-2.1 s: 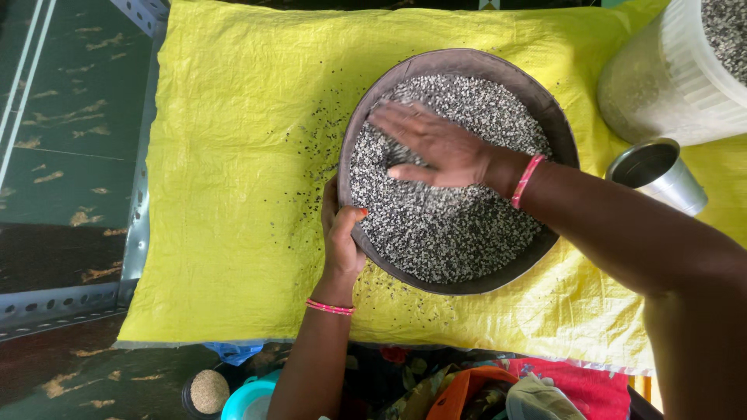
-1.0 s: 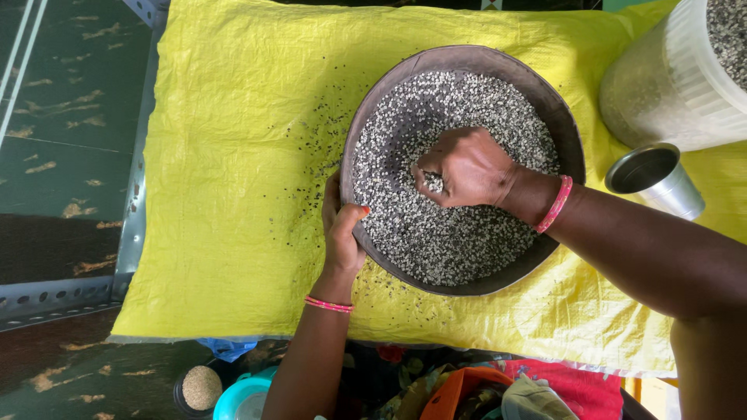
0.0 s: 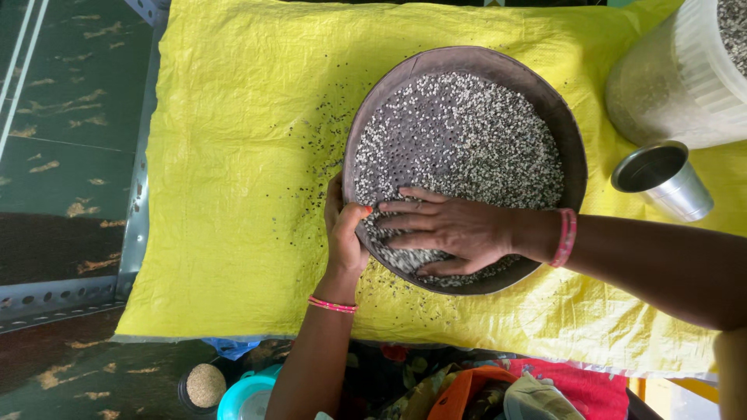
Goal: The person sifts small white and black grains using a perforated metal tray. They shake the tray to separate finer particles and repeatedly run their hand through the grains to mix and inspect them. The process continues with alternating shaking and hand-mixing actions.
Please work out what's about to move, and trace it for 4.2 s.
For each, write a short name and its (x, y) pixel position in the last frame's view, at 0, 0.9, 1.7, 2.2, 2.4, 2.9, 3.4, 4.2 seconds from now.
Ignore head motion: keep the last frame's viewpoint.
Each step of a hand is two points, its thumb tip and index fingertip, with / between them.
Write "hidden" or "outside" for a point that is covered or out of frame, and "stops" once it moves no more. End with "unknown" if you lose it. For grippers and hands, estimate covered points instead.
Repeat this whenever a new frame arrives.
right hand: (429, 273)/(385, 242) (422, 160)/(429, 163) (427, 232)/(387, 248) (454, 153)/(431, 127) (468, 155)/(437, 151) (433, 183)/(441, 178) (393, 163)/(382, 143) (423, 143)/(415, 141)

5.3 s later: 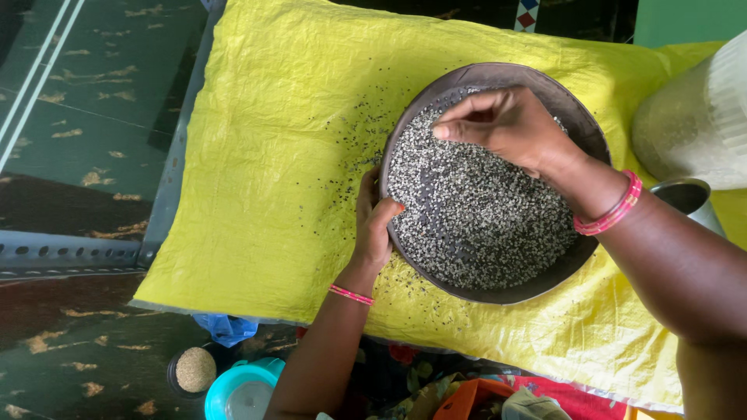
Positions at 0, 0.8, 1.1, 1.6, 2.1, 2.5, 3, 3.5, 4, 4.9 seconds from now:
right hand: (442, 130)/(439, 126) (479, 181)/(478, 117) (431, 164)/(433, 107) (481, 254)/(439, 246) (466, 150)/(459, 140) (471, 144)/(462, 113) (505, 201)/(512, 152) (545, 268)/(520, 275) (514, 167)/(492, 145) (476, 268)/(436, 248)

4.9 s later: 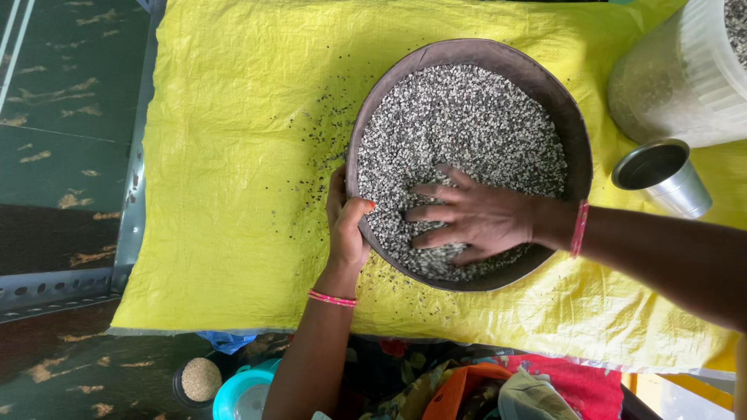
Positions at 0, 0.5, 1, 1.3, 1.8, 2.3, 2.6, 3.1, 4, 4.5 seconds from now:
round perforated metal sieve tray with grains: (468, 165) (467, 165) (468, 166) (465, 172) (463, 168) (465, 169) (465, 170) (464, 170) (465, 169) (452, 165)
right hand: (455, 261)/(412, 244) (457, 162)/(441, 143) (458, 154)/(460, 120) (512, 191)/(495, 149) (503, 262)/(487, 265) (472, 164)/(439, 138) (440, 142)/(455, 83) (408, 264)/(375, 221) (431, 159)/(448, 163) (502, 141)/(475, 122)

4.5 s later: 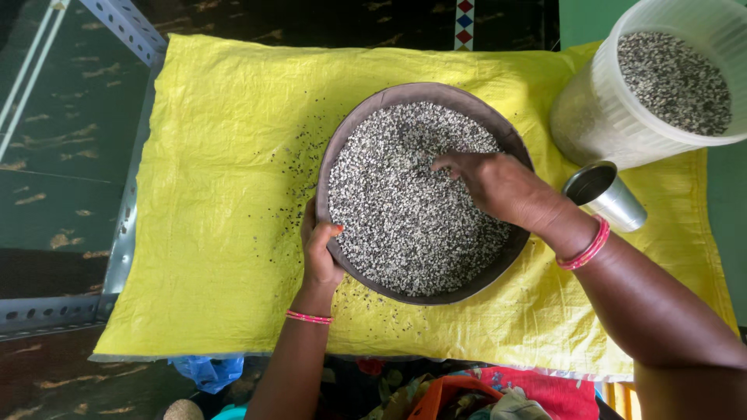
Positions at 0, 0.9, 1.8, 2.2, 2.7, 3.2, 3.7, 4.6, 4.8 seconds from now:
round perforated metal sieve tray with grains: (425, 194) (443, 220) (440, 216) (432, 214) (440, 179) (422, 165) (381, 156) (382, 175) (441, 163)
left hand: (334, 229)/(330, 193) (339, 236)/(339, 205) (326, 246)/(328, 225) (327, 238)/(330, 222) (330, 229)/(326, 201) (322, 222)/(327, 205) (298, 207)/(311, 186) (306, 216)/(318, 189) (332, 218)/(324, 187)
right hand: (461, 170)/(438, 155) (536, 184)/(522, 160) (525, 180)/(509, 163) (522, 179)/(508, 158) (530, 158)/(513, 141) (517, 148)/(502, 136) (492, 151)/(479, 134) (493, 171)/(482, 146) (524, 149)/(509, 131)

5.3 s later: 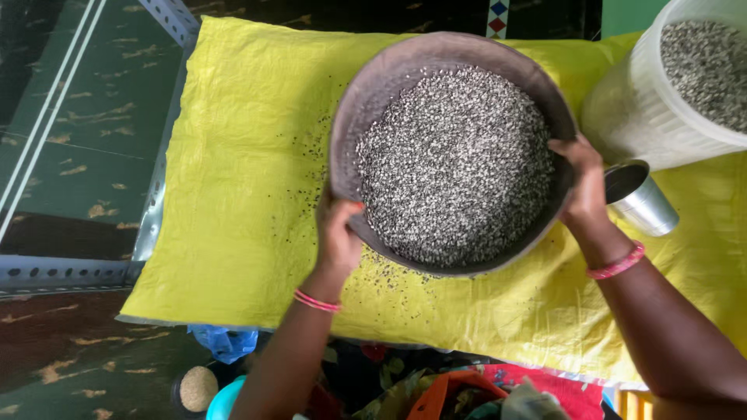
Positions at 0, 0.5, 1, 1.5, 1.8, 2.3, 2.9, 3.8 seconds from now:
round perforated metal sieve tray with grains: (452, 153) (444, 147) (416, 142) (404, 141) (453, 156) (419, 167) (440, 167) (445, 163)
left hand: (338, 214)/(336, 182) (344, 198)/(339, 165) (319, 196)/(323, 166) (322, 183)/(330, 156) (340, 231)/(335, 185) (322, 223)/(330, 188) (327, 222)/(332, 170) (335, 198)/(336, 144)
right hand: (544, 146)/(528, 131) (542, 131)/(530, 119) (527, 128)/(513, 115) (515, 141)/(502, 123) (565, 154)/(545, 130) (569, 118)/(533, 97) (585, 138)/(544, 126) (576, 148)/(553, 131)

